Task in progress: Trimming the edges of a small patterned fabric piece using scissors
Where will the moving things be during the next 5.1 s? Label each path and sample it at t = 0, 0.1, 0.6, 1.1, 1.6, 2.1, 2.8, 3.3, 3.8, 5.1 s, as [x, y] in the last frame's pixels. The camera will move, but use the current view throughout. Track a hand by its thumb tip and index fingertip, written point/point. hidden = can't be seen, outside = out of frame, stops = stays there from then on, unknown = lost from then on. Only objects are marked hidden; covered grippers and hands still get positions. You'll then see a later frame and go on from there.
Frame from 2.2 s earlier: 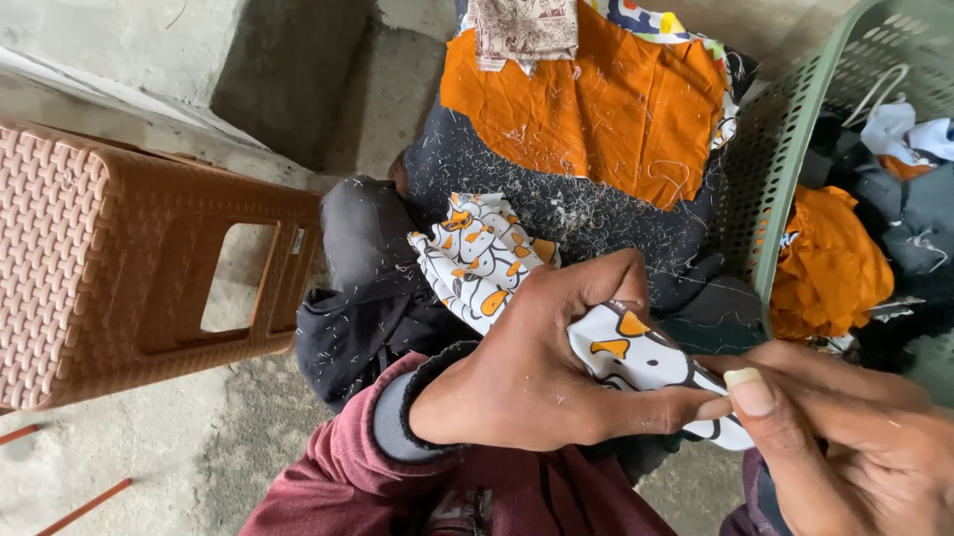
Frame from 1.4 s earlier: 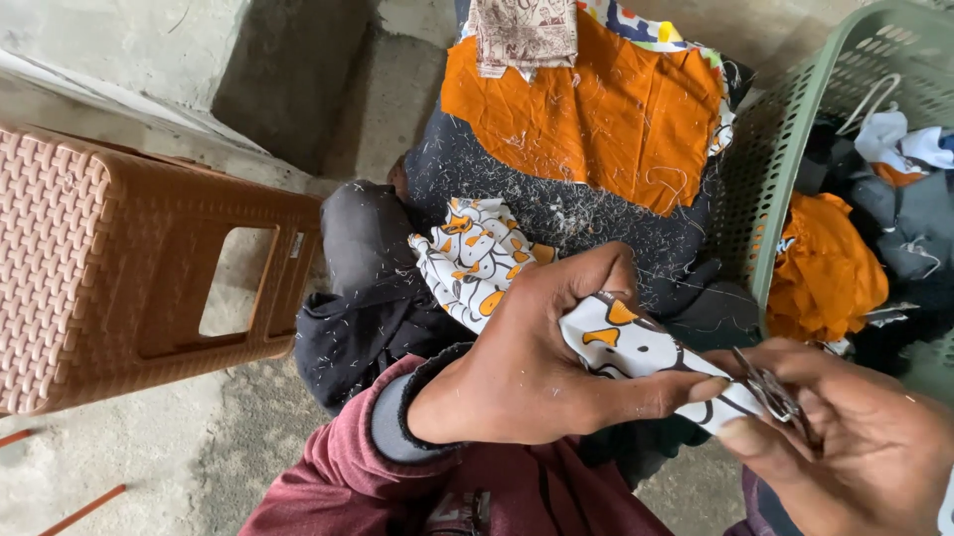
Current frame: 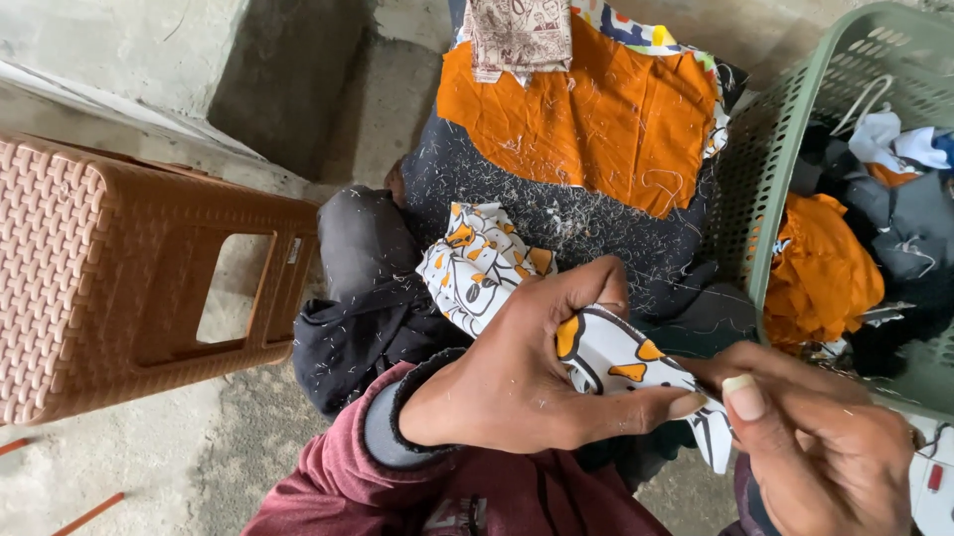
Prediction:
white and orange duck-print fabric: [596, 342] [595, 343] [596, 341] [596, 342] [600, 342] [600, 343] [590, 336] [591, 338] [592, 347] [574, 325]
small metal snip scissors: [713, 393] [710, 390] [708, 388] [709, 388] [712, 388] [709, 386] [750, 408] [804, 422] [776, 412] hidden
left hand: [688, 399]/[588, 349] [686, 400]/[592, 350] [685, 399]/[595, 347] [687, 402]/[589, 346] [694, 403]/[592, 348] [693, 406]/[593, 345] [683, 388]/[583, 343] [658, 386]/[576, 343] [667, 399]/[576, 345] [643, 364]/[568, 323]
right hand: [727, 375]/[676, 402] [724, 373]/[667, 354] [724, 367]/[692, 412] [721, 373]/[682, 345] [725, 371]/[703, 411] [720, 371]/[725, 416] [701, 422]/[712, 395] [744, 408]/[752, 406] [709, 410]/[705, 348] unknown

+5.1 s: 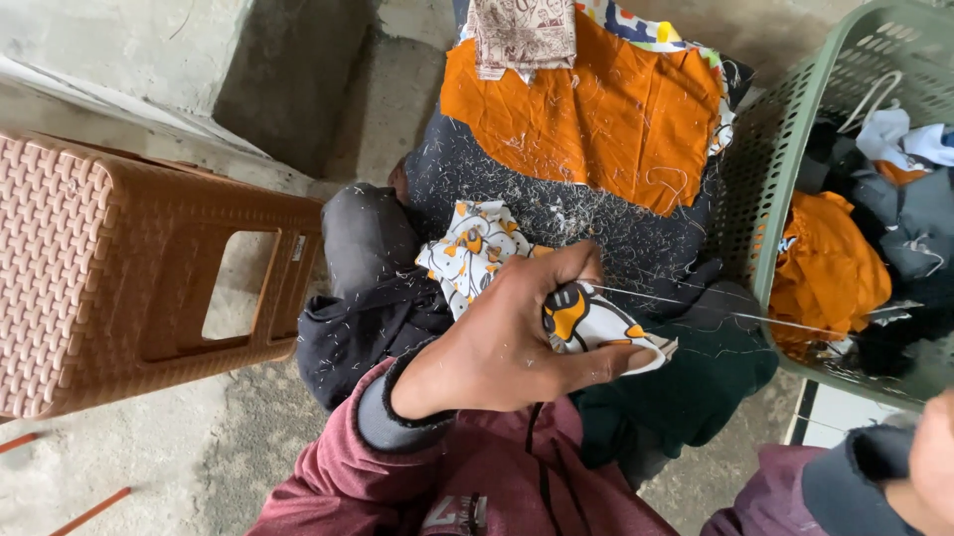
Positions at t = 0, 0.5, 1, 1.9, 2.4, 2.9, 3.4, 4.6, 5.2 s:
white and orange duck-print fabric: [578, 319] [547, 292] [513, 275] [604, 330] [604, 336] [604, 338] [604, 338] [607, 343] [612, 347]
left hand: [647, 357]/[572, 316] [615, 313]/[527, 279] [583, 295]/[487, 268] [685, 373]/[588, 323] [688, 391]/[591, 321] [686, 392]/[584, 327] [686, 395]/[585, 326] [686, 402]/[609, 336] [688, 408]/[608, 335]

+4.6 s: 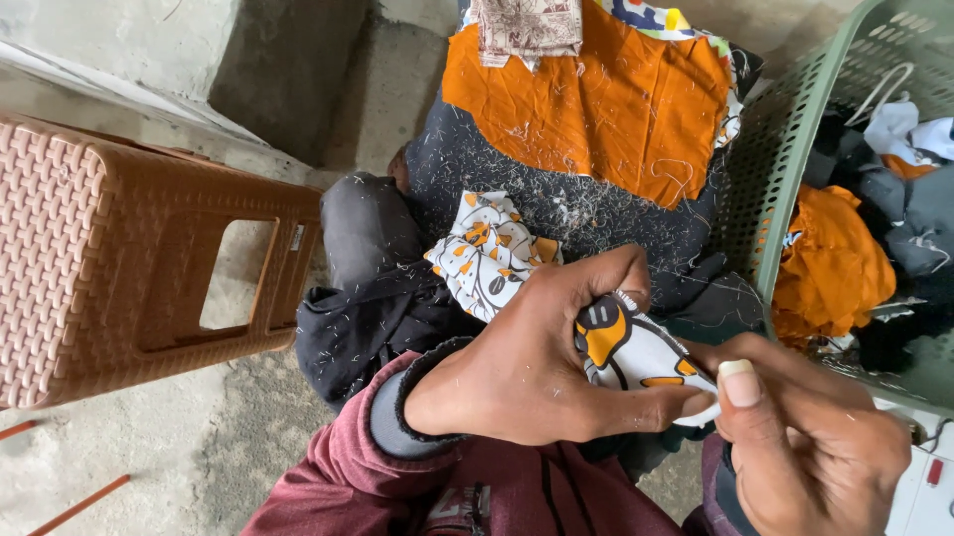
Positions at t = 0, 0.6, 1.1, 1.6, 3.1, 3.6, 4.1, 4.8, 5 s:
white and orange duck-print fabric: [617, 341] [622, 345] [623, 348] [618, 341] [608, 338] [603, 333] stops
small metal snip scissors: [707, 371] [704, 370] [700, 370] [726, 379] [722, 384] [715, 379] [712, 376] stops
left hand: [700, 404]/[620, 334] [702, 409]/[619, 333] [707, 410]/[616, 336] [702, 402]/[614, 331] [693, 400]/[592, 332] [691, 390]/[582, 326] stops
right hand: [729, 363]/[689, 396] [723, 362]/[733, 446] [717, 360]/[705, 412] [762, 379]/[697, 347] [756, 373]/[692, 357] [735, 368]/[706, 383] [730, 370]/[697, 395] [736, 364]/[685, 373] [730, 361]/[695, 382]

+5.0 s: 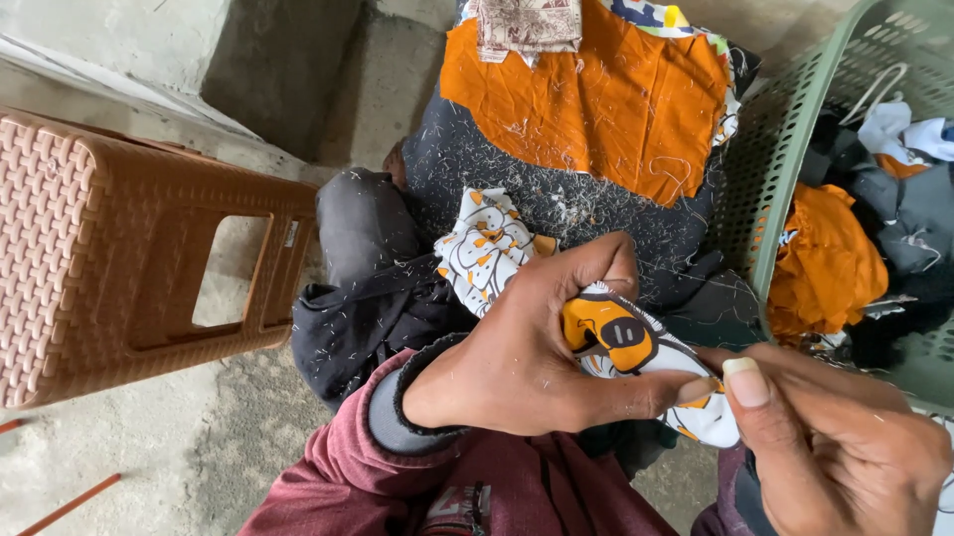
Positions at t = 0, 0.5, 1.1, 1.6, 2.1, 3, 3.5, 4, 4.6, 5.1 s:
white and orange duck-print fabric: [610, 332] [610, 336] [612, 344] [615, 348] [614, 349] [611, 335] [611, 344] [616, 356] stops
small metal snip scissors: [714, 371] [707, 375] [701, 380] [698, 381] [695, 380] [833, 414] [829, 430] [754, 412] [728, 403] [726, 402]
left hand: [694, 388]/[587, 318] [694, 399]/[594, 325] [689, 408]/[595, 331] [693, 415]/[596, 332] [694, 416]/[598, 337] [691, 382]/[580, 316] [700, 397]/[598, 338] [705, 425]/[593, 348] [701, 413]/[590, 345] [701, 413]/[587, 339]
right hand: [735, 360]/[698, 381] [731, 361]/[707, 414] [726, 368]/[681, 399] [722, 366]/[702, 401] [719, 368]/[687, 389] [768, 405]/[782, 409] [762, 404]/[785, 411] [786, 414]/[726, 381] [745, 390]/[688, 367] [749, 388]/[692, 363]

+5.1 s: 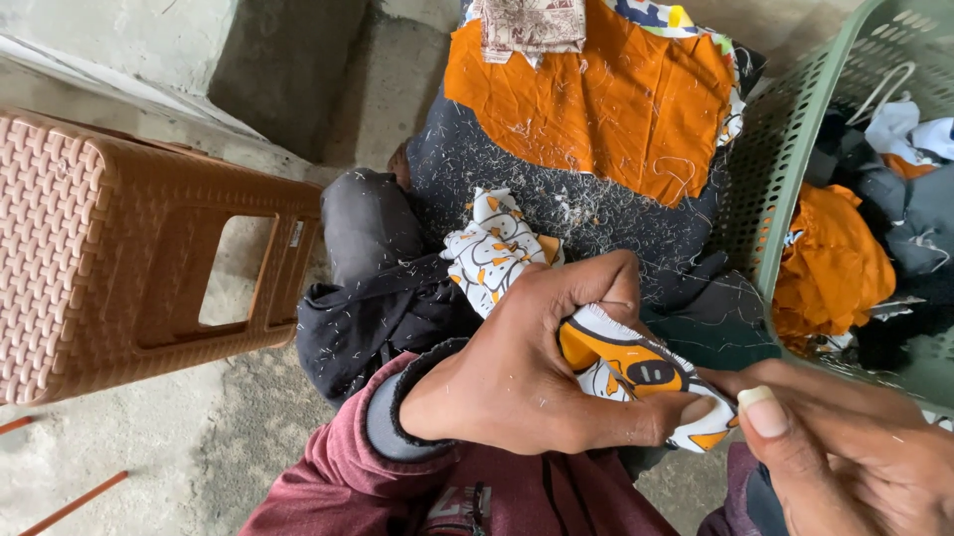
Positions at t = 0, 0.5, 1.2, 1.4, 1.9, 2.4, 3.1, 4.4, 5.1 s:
white and orange duck-print fabric: [611, 350] [610, 349] [611, 347] [613, 348] [617, 352] [621, 356] [621, 356] [617, 348] [637, 346]
small metal snip scissors: [727, 400] [726, 398] [719, 389] [716, 386] [724, 393] [714, 391] [713, 390] [787, 408] [894, 430]
left hand: [700, 410]/[587, 337] [700, 409]/[593, 335] [701, 405]/[589, 337] [701, 404]/[586, 334] [698, 410]/[587, 341] [697, 416]/[602, 346] [698, 419]/[602, 347] [699, 396]/[592, 323] [656, 383]/[660, 357]
right hand: [750, 387]/[694, 362] [749, 386]/[691, 360] [740, 383]/[691, 369] [740, 383]/[690, 371] [747, 384]/[691, 357] [737, 382]/[680, 364] [729, 378]/[706, 433] [716, 399]/[710, 408] [814, 397]/[823, 446]

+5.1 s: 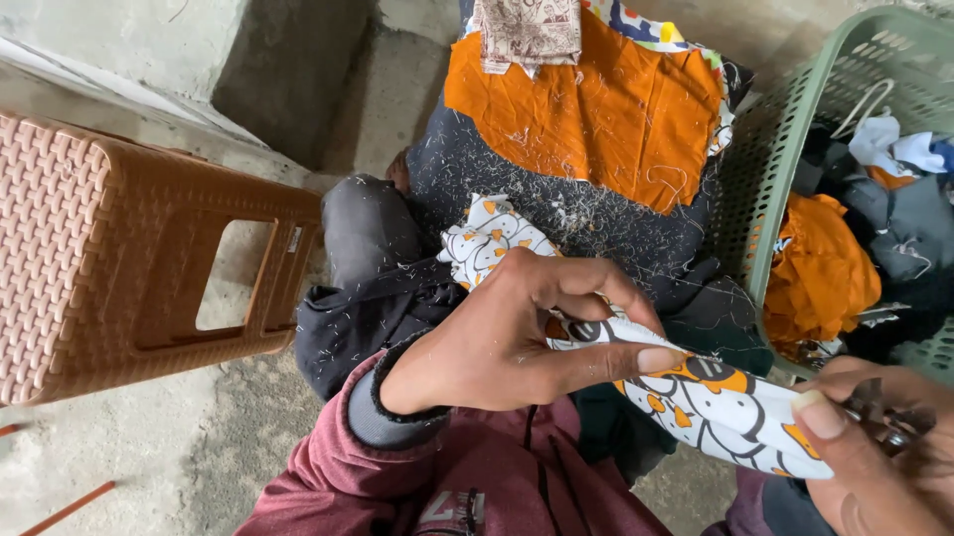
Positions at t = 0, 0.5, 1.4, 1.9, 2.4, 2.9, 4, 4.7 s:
white and orange duck-print fabric: [634, 339] [628, 335] [627, 341] [627, 336] [625, 333] [623, 334] [617, 324] [601, 324]
small metal snip scissors: [879, 420] [841, 417] [730, 386] [722, 387] [720, 386] [716, 383] [750, 374] [805, 404]
left hand: [653, 364]/[655, 343] [686, 367]/[680, 339] [699, 391]/[641, 349] [694, 386]/[632, 335] [692, 386]/[625, 332] [687, 387]/[625, 332] [686, 365]/[636, 320] [657, 348]/[569, 309]
right hand: [802, 389]/[812, 438] [773, 407]/[767, 391] [757, 380]/[714, 356] [754, 375]/[720, 375] [745, 372]/[705, 405] [743, 365]/[713, 433] [723, 389]/[722, 369] [739, 387]/[759, 385]

